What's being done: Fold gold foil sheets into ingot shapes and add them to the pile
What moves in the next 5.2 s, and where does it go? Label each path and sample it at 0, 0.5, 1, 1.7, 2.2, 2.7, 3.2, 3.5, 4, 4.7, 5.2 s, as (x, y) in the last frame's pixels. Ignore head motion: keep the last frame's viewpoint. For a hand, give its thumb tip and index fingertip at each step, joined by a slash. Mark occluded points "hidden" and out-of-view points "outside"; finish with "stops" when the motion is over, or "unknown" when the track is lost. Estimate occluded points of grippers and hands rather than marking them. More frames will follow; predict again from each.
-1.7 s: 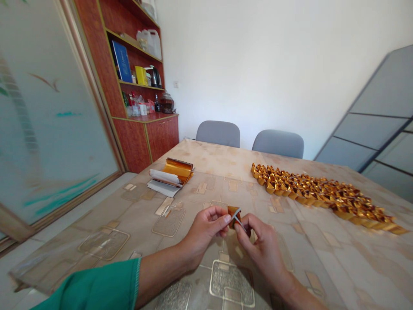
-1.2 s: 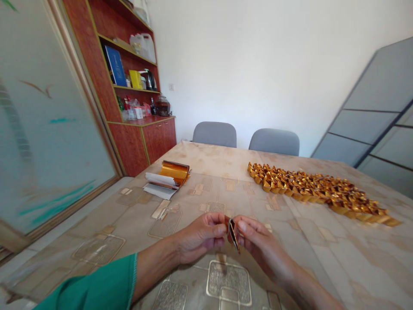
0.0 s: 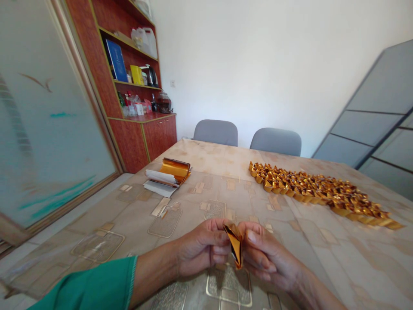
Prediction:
folded gold foil ingot: (236, 243) (234, 242) (234, 237) (230, 237) (237, 214) (232, 233) (230, 231) (230, 234) (226, 236) (229, 233) (232, 233)
left hand: (236, 245)/(236, 241) (235, 235)/(236, 226) (229, 231)/(233, 221) (234, 233)/(232, 224) (224, 216)/(231, 209) (234, 231)/(231, 225) (233, 230)/(233, 223) (234, 231)/(235, 226) (233, 233)/(233, 228) (233, 230)/(232, 228) (232, 229)/(233, 226)
right hand: (247, 232)/(240, 241) (241, 233)/(236, 237) (242, 228)/(236, 236) (238, 229)/(233, 237) (246, 223)/(241, 221) (240, 224)/(233, 234) (240, 231)/(232, 237) (237, 233)/(229, 234) (233, 233)/(224, 230) (236, 228)/(229, 234) (237, 226)/(229, 229)

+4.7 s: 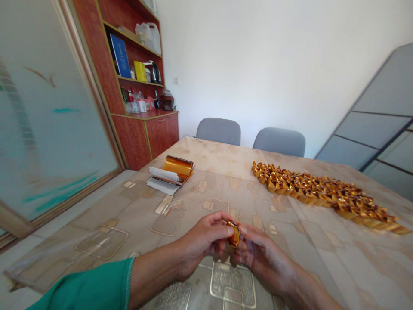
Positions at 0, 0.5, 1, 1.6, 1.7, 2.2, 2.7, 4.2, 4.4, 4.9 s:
folded gold foil ingot: (234, 233) (236, 233) (240, 222) (240, 225) (239, 225) (239, 223) (252, 207) hidden hidden hidden
left hand: (239, 230)/(236, 228) (237, 230)/(238, 227) (236, 225)/(229, 213) (237, 230)/(233, 216) (237, 230)/(233, 216) (239, 229)/(235, 215) (231, 214)/(229, 209) (183, 174)/(192, 170) (163, 170)/(172, 169) (162, 175)/(166, 177)
right hand: (241, 228)/(233, 234) (242, 227)/(234, 230) (240, 233)/(239, 219) (240, 237)/(235, 228) (239, 237)/(234, 226) (241, 233)/(236, 231) (257, 213)/(253, 213) (294, 200)/(290, 199) (260, 208)/(255, 207) (258, 216)/(251, 218)

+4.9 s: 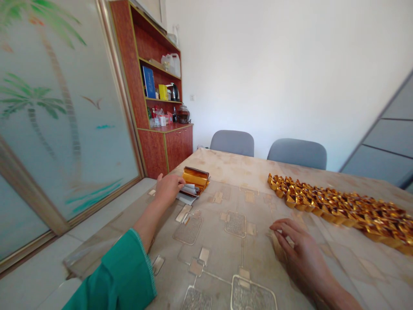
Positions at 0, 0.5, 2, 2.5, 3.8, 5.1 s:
gold foil sheet with white back: (193, 181) (193, 182) (205, 182) (206, 179) (261, 262) (259, 250)
left hand: (182, 184)/(185, 186) (188, 184)/(187, 188) (197, 185)/(201, 188) (198, 180)/(202, 180) (244, 255)/(251, 255) (241, 243)/(248, 231)
right hand: (277, 232)/(271, 234) (276, 232)/(270, 236) (277, 231)/(269, 233) (275, 230)/(269, 232) (281, 282)/(268, 275) (275, 248)/(282, 259)

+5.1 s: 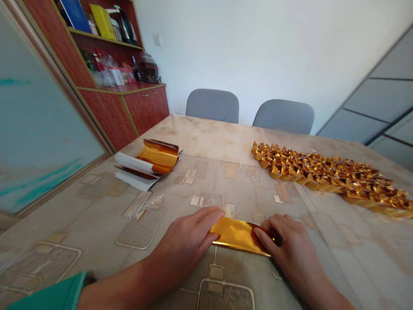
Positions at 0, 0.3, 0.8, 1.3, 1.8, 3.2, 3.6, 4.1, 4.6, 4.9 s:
gold foil sheet with white back: (237, 235) (238, 235) (237, 235) (241, 234) (241, 235) (239, 235) (237, 236) (235, 232) (230, 227) (230, 234)
left hand: (215, 231)/(225, 216) (216, 230)/(225, 220) (213, 230)/(223, 220) (226, 249)/(238, 239) (226, 251)/(239, 245) unknown
right hand: (256, 229)/(262, 239) (255, 225)/(264, 238) (255, 225)/(264, 238) (255, 224)/(266, 238) (255, 226)/(266, 238) (249, 281)/(242, 253) (266, 282)/(256, 256) (248, 251)/(246, 248) (233, 239)/(236, 248) (244, 233)/(245, 237)

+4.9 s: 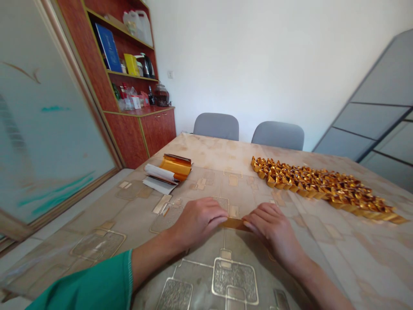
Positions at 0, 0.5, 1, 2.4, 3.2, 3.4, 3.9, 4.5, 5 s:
left hand: (226, 216)/(225, 221) (217, 205)/(221, 211) (217, 207)/(221, 213) (219, 233)/(216, 234) (216, 231)/(215, 231) (215, 231)/(214, 230) (225, 233)/(224, 233) (222, 250)/(230, 241) (221, 240)/(224, 238)
right hand: (245, 221)/(247, 228) (268, 203)/(273, 219) unknown

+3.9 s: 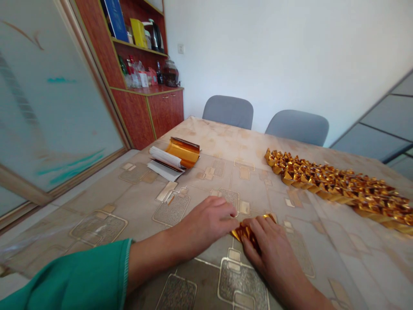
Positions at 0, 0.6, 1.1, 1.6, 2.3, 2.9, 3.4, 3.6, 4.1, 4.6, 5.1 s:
gold foil sheet with white back: (247, 228) (247, 228) (245, 229) (249, 223) (246, 212) (253, 228) (232, 248) (231, 238) (230, 238) stops
left hand: (234, 231)/(233, 230) (230, 249)/(239, 240) (229, 238)/(232, 236) (238, 229)/(231, 233) (230, 201)/(227, 205) (244, 206)/(244, 209) (239, 218)/(242, 214) (233, 218)/(239, 221) (208, 259)/(227, 266) (207, 262)/(210, 269) (209, 266)/(213, 278)
right hand: (244, 234)/(242, 233) (245, 237)/(242, 232) (244, 236)/(244, 235) (247, 237)/(246, 240) (264, 223)/(264, 236) (263, 232)/(253, 226) (245, 254)/(238, 257) (243, 255)/(236, 258) (234, 253)/(238, 262) (230, 242)/(237, 249) (230, 240)/(236, 248)

